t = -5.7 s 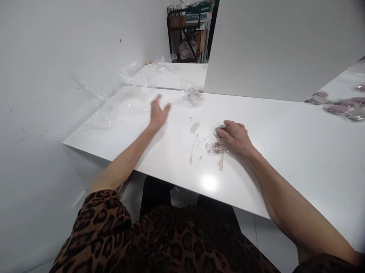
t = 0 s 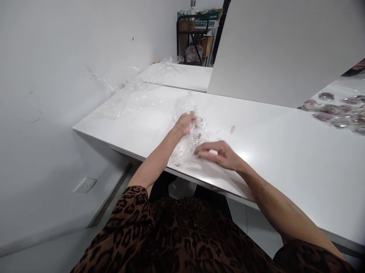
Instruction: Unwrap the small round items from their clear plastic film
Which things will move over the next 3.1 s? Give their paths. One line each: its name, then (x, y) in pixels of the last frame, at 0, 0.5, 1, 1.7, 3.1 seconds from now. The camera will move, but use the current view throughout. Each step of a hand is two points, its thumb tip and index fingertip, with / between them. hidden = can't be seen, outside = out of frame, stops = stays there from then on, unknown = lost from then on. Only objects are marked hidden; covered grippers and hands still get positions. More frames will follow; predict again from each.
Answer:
small round metallic item: (197, 129) (209, 143) (199, 144) (202, 145) (203, 138)
clear plastic film: (189, 136) (206, 137) (191, 144) (196, 151) (195, 97)
left hand: (197, 119)/(195, 115) (204, 116)/(202, 107) (197, 122)/(196, 112) (201, 137)/(189, 137) outside/(137, 21)
right hand: (201, 149)/(197, 153) (222, 123)/(223, 124) (234, 186)/(202, 173) (209, 138)/(213, 126) (210, 129)/(207, 123)

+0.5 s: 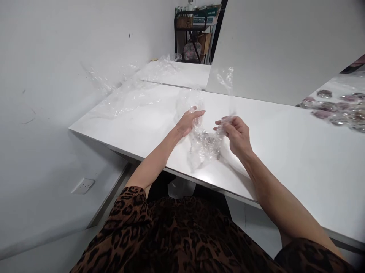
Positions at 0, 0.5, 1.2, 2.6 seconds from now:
small round metallic item: (208, 142) (198, 143) (200, 144) (201, 136)
clear plastic film: (204, 136) (189, 144) (195, 150) (218, 97)
left hand: (203, 114)/(200, 105) (195, 121)/(195, 110) (199, 136)/(187, 136) outside/(129, 15)
right hand: (220, 122)/(222, 122) (233, 185)/(201, 173) (208, 137)/(211, 124) (208, 128)/(206, 122)

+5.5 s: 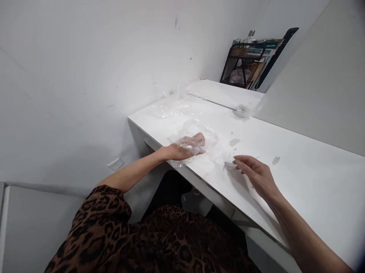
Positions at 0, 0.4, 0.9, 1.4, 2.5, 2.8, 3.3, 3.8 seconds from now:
clear plastic film: (197, 144) (175, 88) (180, 88) (180, 88) hidden hidden hidden hidden
small round metallic item: (242, 111) (242, 111) (242, 111) (248, 128) (240, 148) (251, 155) (240, 143) (242, 139)
clear plastic film: (244, 111) (244, 111) (244, 111) (251, 132) (256, 165) (248, 174) (247, 151) (260, 141)
left hand: (204, 151)/(202, 151) (180, 86)/(173, 85) (234, 125)/(236, 112) (244, 144)/(244, 147) (243, 131)/(236, 136) (251, 138)/(243, 143) (236, 132)/(235, 135) unknown
right hand: (234, 161)/(232, 159) (235, 161)/(231, 164) (233, 162)/(227, 164) (273, 151)/(272, 147) (274, 149)/(273, 144) (252, 154)/(254, 147) (238, 164)/(233, 165) (271, 153)/(268, 148)

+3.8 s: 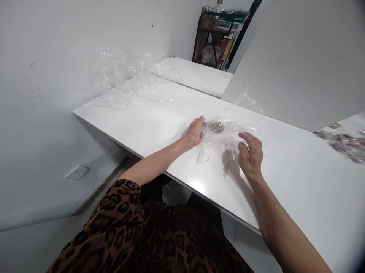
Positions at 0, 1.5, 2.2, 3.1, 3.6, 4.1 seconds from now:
small round metallic item: (215, 127) (226, 131) (231, 139) (238, 140) hidden hidden
clear plastic film: (231, 129) (219, 152) (219, 153) (220, 153) (202, 139) (206, 139)
right hand: (241, 141)/(238, 135) (235, 138)/(240, 130) (252, 137)/(262, 132) (230, 140)/(234, 132) unknown

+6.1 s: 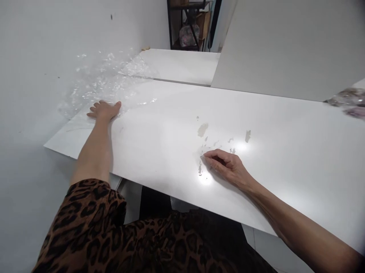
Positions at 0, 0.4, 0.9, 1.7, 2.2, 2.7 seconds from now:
clear plastic film: (100, 89) (93, 93) stops
left hand: (120, 101)/(99, 101) (119, 113)/(93, 99) (209, 131)/(211, 123) (213, 134)/(216, 134) (214, 136)/(217, 136) (205, 130)/(210, 130)
right hand: (208, 159)/(204, 160) (208, 158)/(204, 159) (216, 157)/(213, 153) (215, 153)/(214, 150) (217, 149)/(216, 147) (216, 131)/(218, 127)

